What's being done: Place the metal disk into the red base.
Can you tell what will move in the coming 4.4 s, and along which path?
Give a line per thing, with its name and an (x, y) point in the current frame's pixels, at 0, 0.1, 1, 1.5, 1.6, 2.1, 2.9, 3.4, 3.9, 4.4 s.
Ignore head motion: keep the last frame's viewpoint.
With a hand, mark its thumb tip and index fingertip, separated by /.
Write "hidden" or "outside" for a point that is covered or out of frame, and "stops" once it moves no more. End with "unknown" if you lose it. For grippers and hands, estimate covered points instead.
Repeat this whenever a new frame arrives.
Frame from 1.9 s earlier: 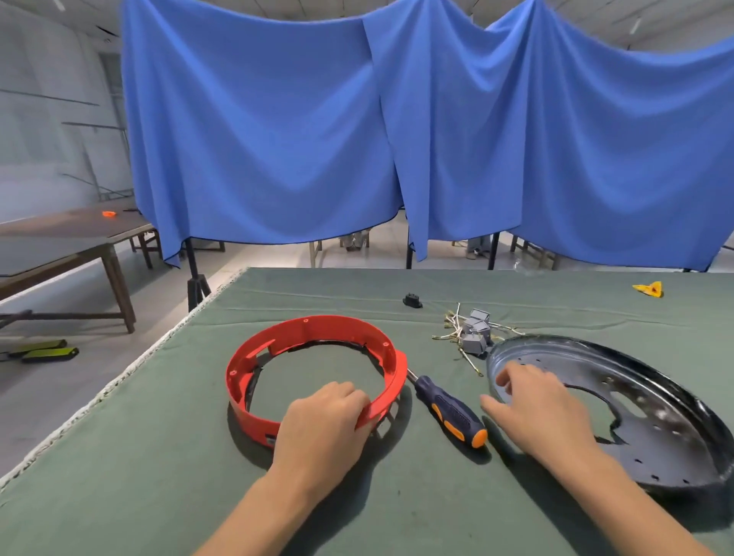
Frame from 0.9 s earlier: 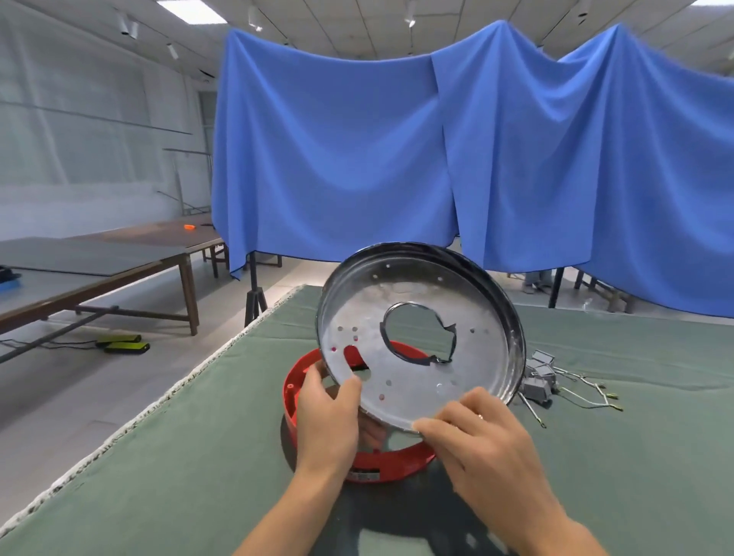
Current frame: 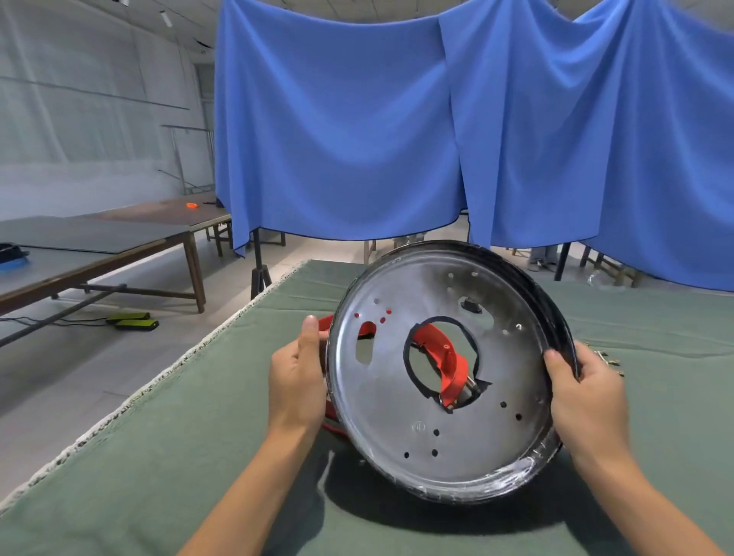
red ring-shaped base: (401, 373) (401, 373) (401, 373) (400, 351) (400, 353) (398, 357) (398, 366) (401, 370) (402, 369) (407, 374)
perforated metal disk: (448, 370) (449, 367) (466, 352) (534, 314) (537, 314) (529, 320) (442, 365) (453, 353) (437, 345) (437, 354)
left hand: (312, 314)/(357, 348) (323, 314)/(354, 351) (298, 370)/(288, 395) (317, 332)/(318, 319) (315, 332)/(317, 315) (304, 318)/(310, 312) (312, 314)/(327, 306) (322, 311)/(337, 300) (321, 310)/(334, 300) (344, 368)/(332, 305)
right hand: (548, 347)/(534, 340) (551, 347)/(537, 339) (567, 346)/(556, 357) (600, 362)/(596, 352) (600, 363)/(599, 354) (599, 362)/(596, 354) (548, 345)/(538, 339) (557, 343)/(544, 339) (525, 332)/(513, 332) (519, 331)/(521, 347)

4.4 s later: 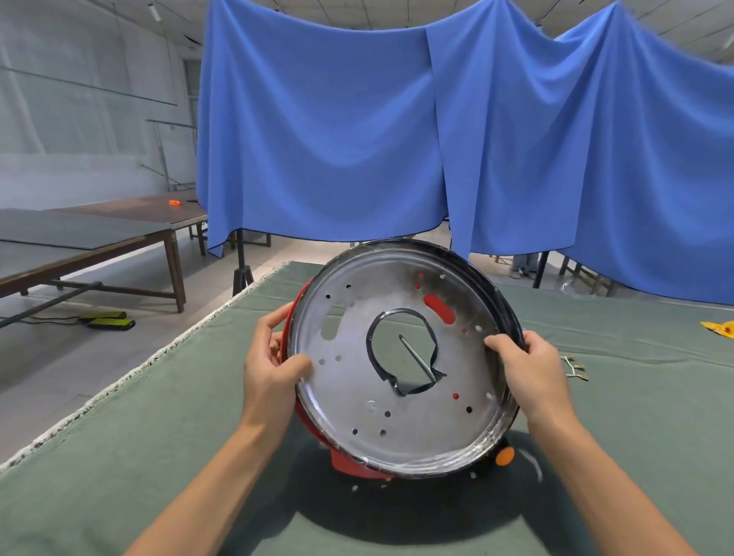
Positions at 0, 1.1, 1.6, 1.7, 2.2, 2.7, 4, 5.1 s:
red ring-shaped base: (373, 376) (395, 366) hidden hidden hidden hidden hidden (415, 379)
perforated metal disk: (405, 358) (409, 357) (424, 357) (421, 358) (419, 358) (418, 359) (418, 368) (418, 381)
left hand: (312, 370)/(303, 307) (311, 358)/(333, 312) (321, 337)/(350, 288) (327, 314)/(348, 300) (324, 281)/(324, 306) (332, 275)/(319, 303) (323, 292)/(347, 271) (327, 307)/(336, 312)
right hand: (486, 337)/(488, 352) (468, 306)/(467, 323) (481, 309)/(471, 315) (477, 310)/(470, 311) (472, 302)/(468, 304) (472, 295)/(468, 305) (472, 296)/(467, 309) (467, 314)/(470, 332)

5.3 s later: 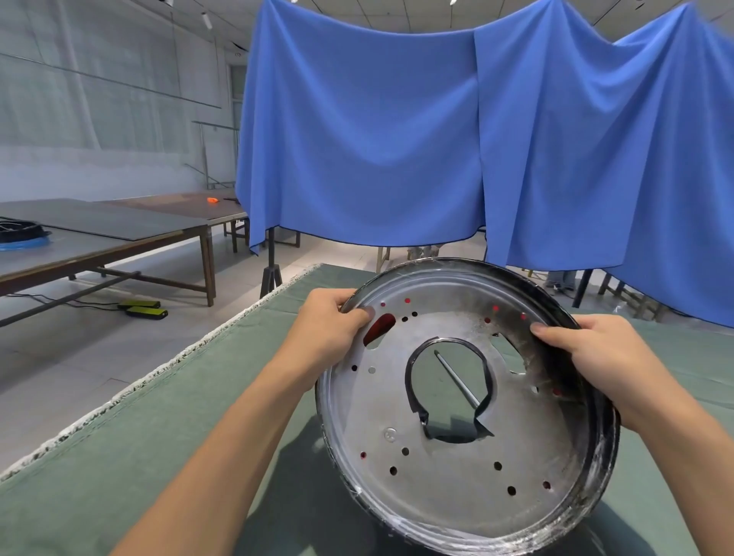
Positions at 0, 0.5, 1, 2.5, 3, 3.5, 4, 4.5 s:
perforated metal disk: (463, 404) (463, 402) (462, 405) (452, 406) (446, 400) (448, 403) (452, 405) (462, 409)
left hand: (368, 305)/(370, 322) (358, 303)/(364, 317) (363, 304)/(370, 315) (356, 311)/(371, 309) (359, 303)/(375, 306) (364, 305)/(384, 307) (366, 310)/(387, 312) (363, 316)/(379, 319)
right hand: (527, 331)/(523, 344) (521, 321)/(518, 335) (530, 331)/(515, 335) (515, 321)/(505, 316) (522, 308)/(515, 309) (521, 305)/(526, 320) (520, 308)/(527, 324) (523, 322)/(520, 325)

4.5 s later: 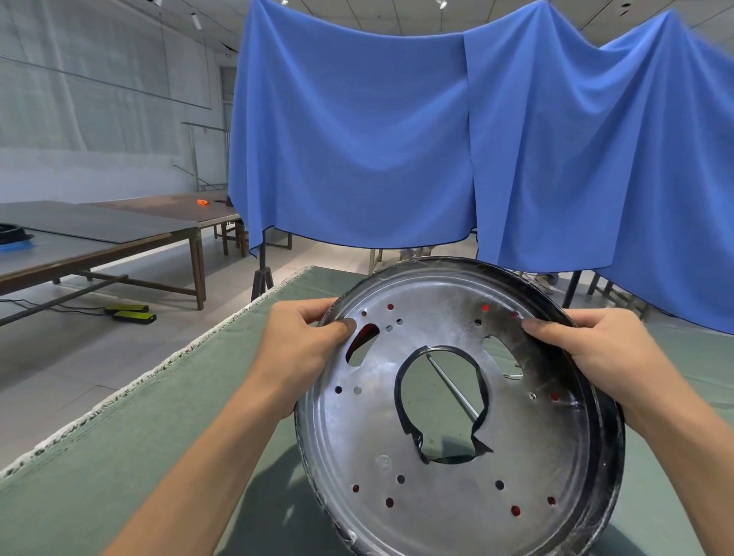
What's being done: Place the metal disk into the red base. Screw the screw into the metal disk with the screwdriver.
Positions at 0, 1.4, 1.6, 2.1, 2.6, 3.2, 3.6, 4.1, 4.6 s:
red ring-shaped base: (445, 410) outside outside outside hidden hidden hidden hidden hidden
perforated metal disk: (455, 413) (362, 479) (361, 478) (362, 482) (376, 471) stops
black and orange screwdriver: (464, 402) (464, 402) (464, 402) (523, 470) (496, 354) (416, 309) (398, 294) (383, 315) (351, 328)
small screw: hidden hidden hidden hidden hidden (316, 339) (299, 312) (265, 262) (227, 292)
left hand: (354, 320)/(370, 323) (284, 403)/(267, 400) (286, 404)/(269, 401) (281, 406)/(269, 404) (298, 323)/(296, 330) (314, 337)/(315, 341) (293, 261)/(298, 266) (238, 272)/(245, 272) (223, 287)/(244, 283)
right hand: (515, 325)/(512, 328) (432, 415)/(470, 431) (433, 415)/(468, 433) (493, 428)/(497, 430) (489, 350)/(487, 368) (413, 312)/(412, 323) (400, 303)/(391, 301) (383, 325)/(380, 320) (352, 334)/(349, 325)

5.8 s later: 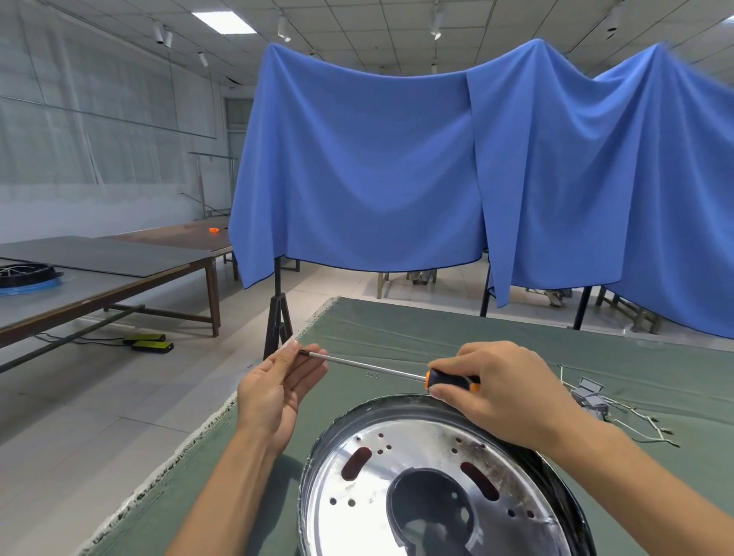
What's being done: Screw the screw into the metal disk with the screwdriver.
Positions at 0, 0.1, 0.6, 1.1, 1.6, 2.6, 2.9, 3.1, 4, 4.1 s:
black and orange screwdriver: (436, 379) (435, 386) (428, 386) (419, 389) (423, 394) (450, 349) (488, 321) (490, 325) (452, 298) (451, 294)
small screw: (302, 352) (301, 353) (300, 358) (290, 360) (294, 358) (305, 324) (315, 337) (322, 345) (351, 383) (352, 384)
left hand: (296, 342)/(310, 345) (314, 346)/(324, 350) (281, 350)/(299, 340) (286, 352)/(297, 343) (285, 349)/(299, 344) (345, 322)/(359, 325) (376, 332)/(390, 337) (373, 333)/(390, 356) (349, 416)/(359, 416) (351, 416)/(361, 418)
right hand: (428, 379)/(427, 374) (427, 385)/(426, 382) (423, 388)/(418, 385) (413, 388)/(406, 385) (416, 392)/(414, 403) (505, 350)/(447, 330) (466, 327)/(452, 312) (461, 305)/(460, 318) (433, 289)/(457, 318) (433, 289)/(464, 314)

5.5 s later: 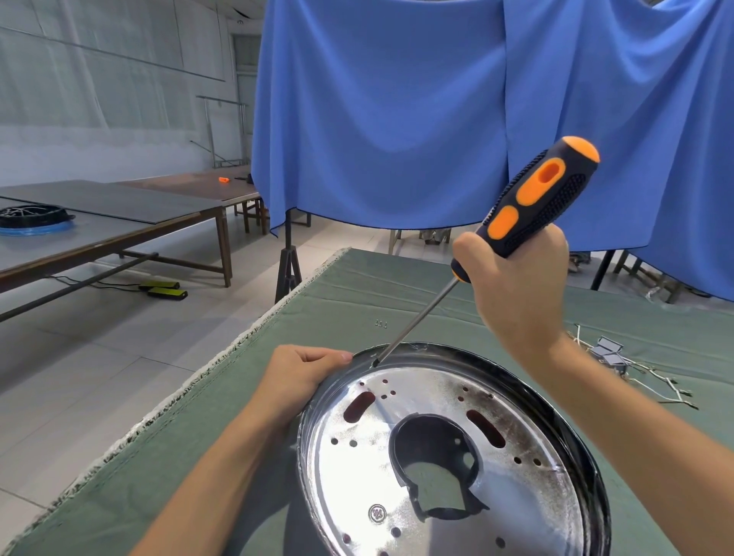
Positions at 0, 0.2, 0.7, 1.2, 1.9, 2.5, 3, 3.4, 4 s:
black and orange screwdriver: (483, 248) (481, 249) (478, 252) (463, 260) (412, 242) (387, 246) (387, 243) (393, 247) (390, 252)
small screw: (374, 366) (374, 367) (374, 369) (366, 377) (363, 382) (361, 387) (364, 389) (365, 390) (368, 394)
left hand: (350, 356)/(357, 358) (350, 355)/(358, 357) (352, 356)/(360, 357) (355, 356)/(363, 360) (355, 357)/(364, 360) (356, 354)/(363, 358) (383, 320)/(383, 310) (379, 314)/(388, 313) (385, 320)/(387, 322)
right hand: (466, 243)/(484, 264) (466, 243)/(483, 265) (461, 248)/(481, 268) (446, 254)/(471, 274) (399, 243)/(435, 250) (375, 248)/(381, 257) (344, 225)/(401, 244) (370, 205)/(387, 224) (361, 199)/(379, 199)

